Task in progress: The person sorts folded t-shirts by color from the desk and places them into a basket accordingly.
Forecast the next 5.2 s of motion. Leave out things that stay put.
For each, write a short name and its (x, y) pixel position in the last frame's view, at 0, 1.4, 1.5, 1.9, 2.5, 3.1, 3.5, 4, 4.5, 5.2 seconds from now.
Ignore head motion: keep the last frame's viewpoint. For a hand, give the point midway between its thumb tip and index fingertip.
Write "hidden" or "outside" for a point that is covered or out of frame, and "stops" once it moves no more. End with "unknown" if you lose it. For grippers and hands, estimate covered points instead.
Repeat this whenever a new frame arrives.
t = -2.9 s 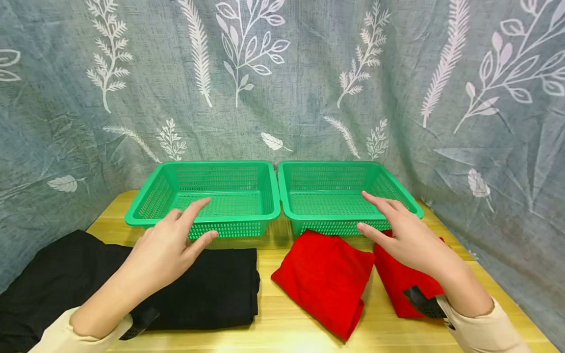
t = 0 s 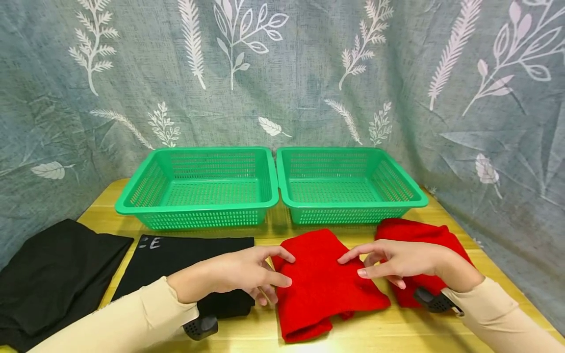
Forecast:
folded red t-shirt: (324, 282) (311, 256) (304, 253) (268, 231) (233, 203) (211, 173) (201, 157) (197, 170) (198, 180) (203, 189)
left hand: (300, 270) (299, 245) (293, 241) (264, 223) (230, 192) (208, 162) (200, 148) (197, 161) (201, 175) (198, 181)
right hand: (355, 266) (337, 243) (332, 238) (304, 217) (275, 188) (248, 158) (239, 146) (233, 161) (232, 174) (240, 174)

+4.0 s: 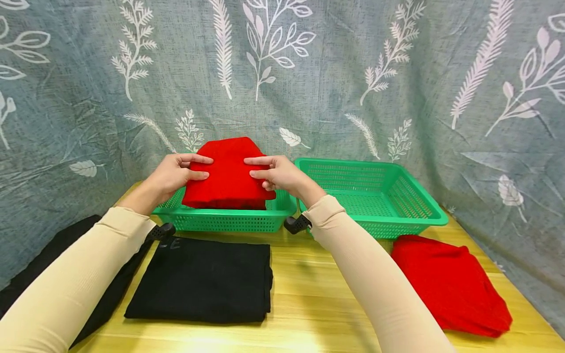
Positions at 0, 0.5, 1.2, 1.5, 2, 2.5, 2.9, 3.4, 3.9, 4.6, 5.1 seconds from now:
folded red t-shirt: (229, 176) (229, 184) (235, 193) (250, 198) stops
folded red t-shirt: (448, 284) (448, 284) (448, 284) (448, 284) (448, 284) (448, 284) (448, 284) (448, 284) (448, 284) (456, 286) (434, 285)
left hand: (221, 167) (223, 180) (220, 185) (227, 184) (246, 183) (273, 186) (300, 193) (339, 217) (384, 270) (420, 315) (407, 304)
right hand: (255, 168) (253, 181) (260, 181) (267, 180) (288, 180) (312, 182) (347, 189) (396, 204) (450, 236) (477, 268) (455, 271)

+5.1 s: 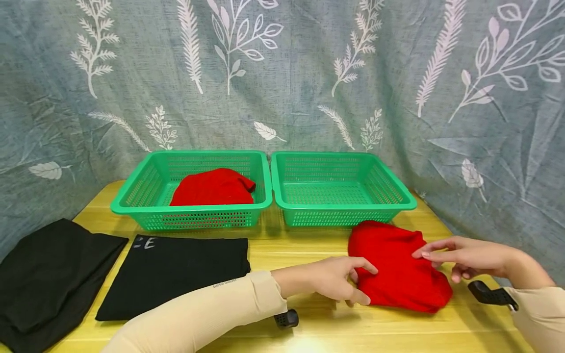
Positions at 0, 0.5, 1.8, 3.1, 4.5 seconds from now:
folded red t-shirt: (398, 267) (363, 268) (338, 271) (326, 275) (287, 232)
left hand: (376, 287) (341, 278) (321, 260) (319, 257) (277, 209)
right hand: (422, 253) (392, 256) (365, 258) (345, 259) (311, 210)

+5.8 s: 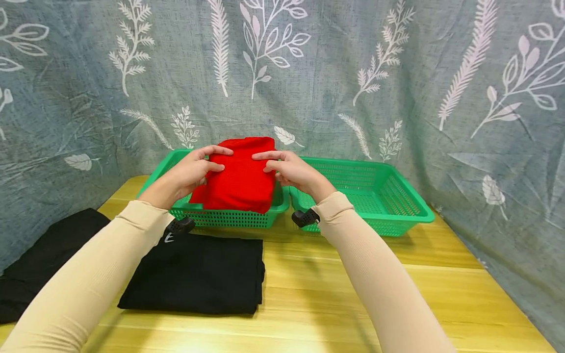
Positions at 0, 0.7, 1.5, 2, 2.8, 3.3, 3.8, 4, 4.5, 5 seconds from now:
folded black t-shirt with white lettering: (199, 274) (199, 274) (199, 274) (199, 274) (199, 274) (199, 274) (199, 274) (199, 274) (205, 277) (229, 279)
left hand: (238, 160) (233, 167) (226, 172) (234, 174) (226, 197) (201, 229) (174, 251) (171, 256) (177, 262) (195, 267)
right hand: (267, 164) (261, 167) (260, 171) (260, 172) (267, 189) (266, 221) (260, 256) (260, 260) (266, 266) (286, 268)

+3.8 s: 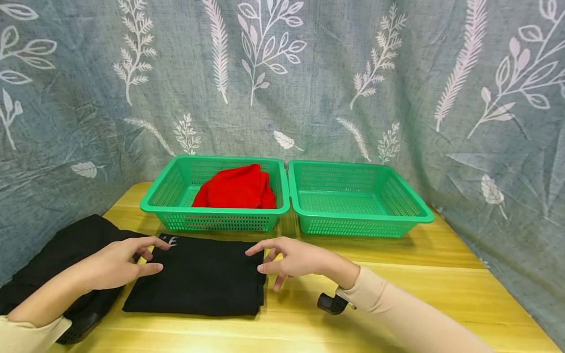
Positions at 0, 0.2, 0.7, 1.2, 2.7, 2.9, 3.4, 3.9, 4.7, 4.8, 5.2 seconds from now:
folded black t-shirt with white lettering: (200, 276) (200, 276) (206, 277) (229, 279) (263, 283) (263, 283) (261, 283) (262, 283) (264, 282) (265, 282) (272, 277)
left hand: (176, 254) (174, 258) (179, 264) (197, 269) (226, 271) (227, 270) (236, 271) (237, 273) (240, 273) (241, 272) (245, 266)
right hand: (260, 258) (260, 262) (266, 268) (286, 269) (314, 268) (313, 270) (311, 271) (308, 272) (304, 274) (306, 274) (315, 267)

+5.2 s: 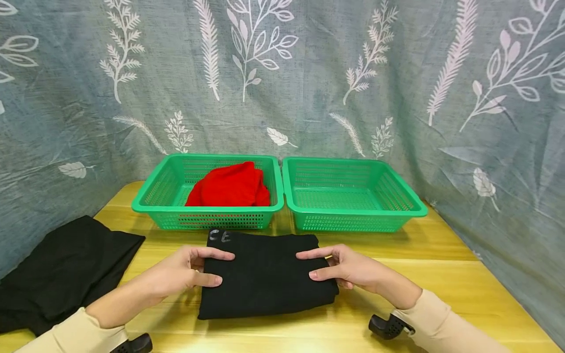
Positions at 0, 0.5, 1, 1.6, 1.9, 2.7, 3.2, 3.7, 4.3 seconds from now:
folded black t-shirt with white lettering: (267, 275) (291, 245) (330, 204) (347, 181) (353, 181) (349, 198) stops
left hand: (239, 264) (257, 237) (293, 196) (316, 176) (321, 176) (320, 181) (322, 178) (304, 184) (242, 192)
right hand: (309, 264) (335, 239) (367, 202) (380, 178) (383, 176) (385, 181) (381, 175) (352, 178) (295, 197)

